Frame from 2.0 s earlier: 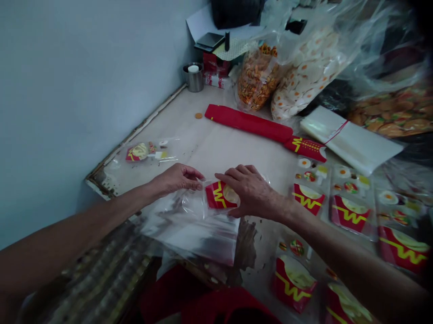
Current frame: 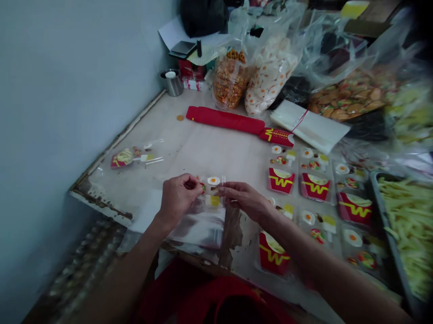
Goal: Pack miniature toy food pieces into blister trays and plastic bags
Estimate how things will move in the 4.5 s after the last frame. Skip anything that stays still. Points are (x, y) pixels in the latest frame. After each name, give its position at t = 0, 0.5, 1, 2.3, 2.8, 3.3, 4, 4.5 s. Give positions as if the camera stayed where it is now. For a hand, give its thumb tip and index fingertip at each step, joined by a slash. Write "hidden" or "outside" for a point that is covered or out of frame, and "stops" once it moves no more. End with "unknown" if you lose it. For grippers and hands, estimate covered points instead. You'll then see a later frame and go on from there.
toy food blister tray: (200, 190) (158, 189) (135, 158) (143, 166) stops
toy food blister tray: (275, 241) (275, 241) (275, 241) (273, 239) (248, 186) (231, 185) (224, 202) (229, 177)
clear plastic bag: (200, 191) (159, 189) (137, 159) (143, 166) stops
clear plastic bag: hidden hidden hidden (167, 201) (180, 203) (181, 203) (177, 214) (218, 179)
left hand: (197, 184)/(198, 184) (179, 204)/(186, 199) (137, 168)/(134, 156) (193, 184)/(188, 182) (199, 187)/(190, 184) (204, 191)/(198, 177) (201, 199)/(208, 193) (219, 179)/(226, 165)
right hand: (218, 189)/(215, 189) (179, 178)/(184, 186) unknown

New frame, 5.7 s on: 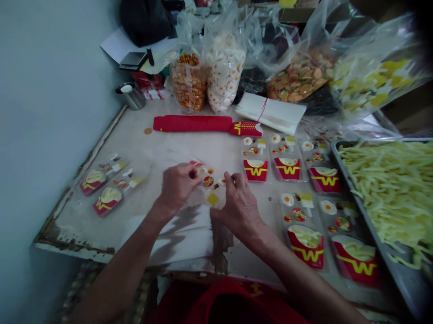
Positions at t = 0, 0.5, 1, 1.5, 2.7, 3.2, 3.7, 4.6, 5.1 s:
toy food blister tray: (202, 180) (186, 177) (179, 173) (179, 173) (163, 184) (139, 199) (124, 193) (97, 184) (97, 184)
toy food blister tray: (255, 161) (255, 161) (255, 161) (255, 161) (255, 161) (255, 161) (255, 161) (242, 172) (227, 168)
clear plastic bag: (200, 181) (184, 177) (177, 173) (177, 174) (164, 184) (140, 198) (125, 193) (97, 184) (97, 184)
left hand: (195, 175)/(195, 176) (191, 183)/(193, 180) (183, 177)/(185, 174) (186, 183)/(188, 180) (202, 204)/(206, 202) (144, 219)/(139, 179) unknown
right hand: (218, 207)/(223, 176) (197, 193)/(206, 176) (203, 194)/(197, 190) (199, 182)/(197, 182) (188, 190)/(197, 192) (145, 190)/(155, 189) (218, 179)/(221, 176) (250, 182)/(222, 169) (220, 186)/(206, 151)

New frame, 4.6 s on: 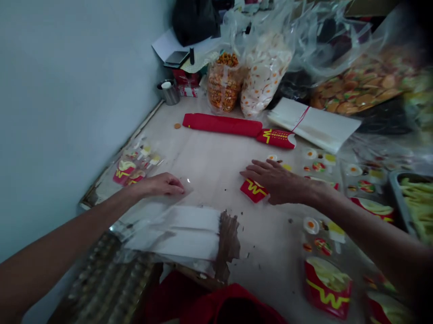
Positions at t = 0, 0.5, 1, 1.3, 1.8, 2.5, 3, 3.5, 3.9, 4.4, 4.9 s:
toy food blister tray: (264, 183) (244, 175) (244, 171) (245, 174) (239, 185) (233, 201) (231, 212) (228, 210) (233, 208) (231, 209) (216, 198)
clear plastic bag: (159, 203) (165, 201) (172, 217) (186, 222) (181, 212) (178, 221) (182, 219) (214, 200) (226, 202) (224, 203) (215, 195)
left hand: (185, 193)/(183, 194) (190, 185)/(183, 187) (200, 193)/(192, 193) (208, 200)/(198, 197) (207, 194)/(202, 182) (204, 202)/(200, 192) (205, 210)/(213, 202) (218, 183)/(225, 169) (216, 199)/(219, 190) (236, 200)/(237, 203) (226, 196)/(230, 197)
right hand: (271, 195)/(243, 175) (237, 193)/(229, 155) (235, 188)/(233, 148) (239, 189)/(233, 150) (234, 199)/(222, 167) (233, 219)/(217, 188) (229, 224)/(209, 194) (225, 220)/(236, 180) (242, 230)/(257, 211) (233, 224)/(250, 198) (235, 206)/(239, 214)

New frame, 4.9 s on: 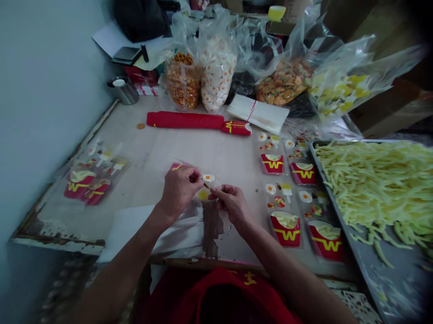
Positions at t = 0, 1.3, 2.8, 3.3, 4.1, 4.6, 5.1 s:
toy food blister tray: (193, 182) (69, 164) (66, 165) stops
toy food blister tray: (271, 156) (271, 156) (244, 161) (244, 156) (238, 147) (235, 161) (226, 176)
clear plastic bag: (191, 183) (67, 162) hidden hidden hidden hidden hidden
clear plastic bag: hidden hidden (172, 182) (201, 188) (195, 196) (183, 189) (180, 194)
left hand: (202, 181)/(205, 182) (78, 153)/(63, 156) (178, 166)/(174, 169) (189, 160)/(189, 165) (211, 171)/(204, 171) (205, 168)/(200, 169) (202, 172)/(202, 174)
right hand: (211, 187)/(216, 194) (196, 178)/(198, 177) (246, 172)/(226, 154) (237, 170)/(227, 136) (231, 159)/(224, 120) (230, 176)/(219, 147) (227, 191)/(208, 168)

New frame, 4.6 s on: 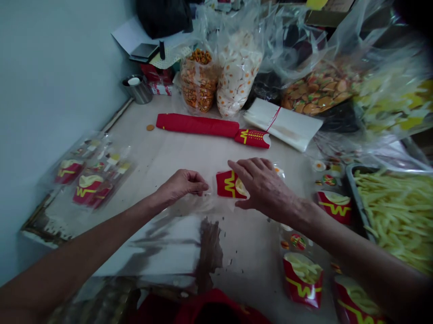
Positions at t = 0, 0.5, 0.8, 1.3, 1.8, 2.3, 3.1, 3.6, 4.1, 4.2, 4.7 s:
toy food blister tray: (247, 183) (234, 198) (219, 193) (229, 191) (220, 190) (197, 186) (168, 157) stops
toy food blister tray: (301, 265) (301, 265) (301, 265) (301, 265) (301, 265) (301, 265) (301, 265) (274, 236) (267, 230) (273, 223) (271, 185)
clear plastic bag: (183, 207) (179, 211) (198, 191) (221, 190) (217, 190) (199, 187) (168, 157) stops
clear plastic bag: hidden hidden hidden hidden hidden hidden hidden (175, 233) (178, 220) (179, 219) (192, 240)
left hand: (209, 187)/(204, 188) (205, 193)/(206, 192) (208, 183)/(213, 179) (210, 187)/(213, 181) (220, 193)/(220, 197) (221, 208)/(228, 212) (175, 212)/(169, 214) (196, 221)/(191, 219) (199, 203)/(194, 205) (200, 202)/(196, 204) (215, 210)/(202, 208)
right hand: (239, 200)/(229, 165) (233, 219)/(213, 188) (210, 212)/(211, 175) (235, 215)/(248, 194) (230, 218)/(249, 180) (222, 204)/(229, 212) (304, 263)/(305, 250) (281, 287)/(263, 261) (278, 246)/(248, 215) (274, 239)/(252, 202) (263, 200)/(269, 155)

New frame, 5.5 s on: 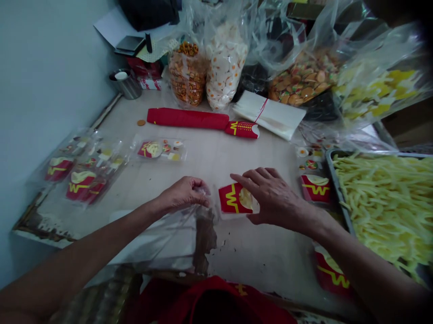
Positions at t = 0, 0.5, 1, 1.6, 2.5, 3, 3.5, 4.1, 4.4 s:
toy food blister tray: (249, 199) (243, 209) (211, 202) (209, 196) (187, 185) (161, 176) stops
toy food blister tray: (314, 177) (314, 177) (314, 177) (314, 177) (314, 177) (314, 177) (317, 178) (251, 172) (246, 174)
clear plastic bag: (179, 223) (168, 234) (183, 199) (203, 196) (188, 186) (161, 176) stops
clear plastic bag: hidden hidden hidden hidden hidden hidden hidden (133, 235) (155, 214)
left hand: (211, 204)/(208, 195) (208, 214)/(204, 202) (197, 191)/(201, 186) (187, 187)/(189, 186) (213, 201)/(218, 202) (173, 215)/(169, 210) unknown
right hand: (247, 209)/(233, 175) (246, 226)/(225, 191) (207, 220)/(210, 181) (220, 225)/(230, 198) (214, 198)/(218, 207) (202, 175)/(201, 170) (298, 194)/(302, 194) (263, 176)/(234, 170) (252, 184)/(229, 169)

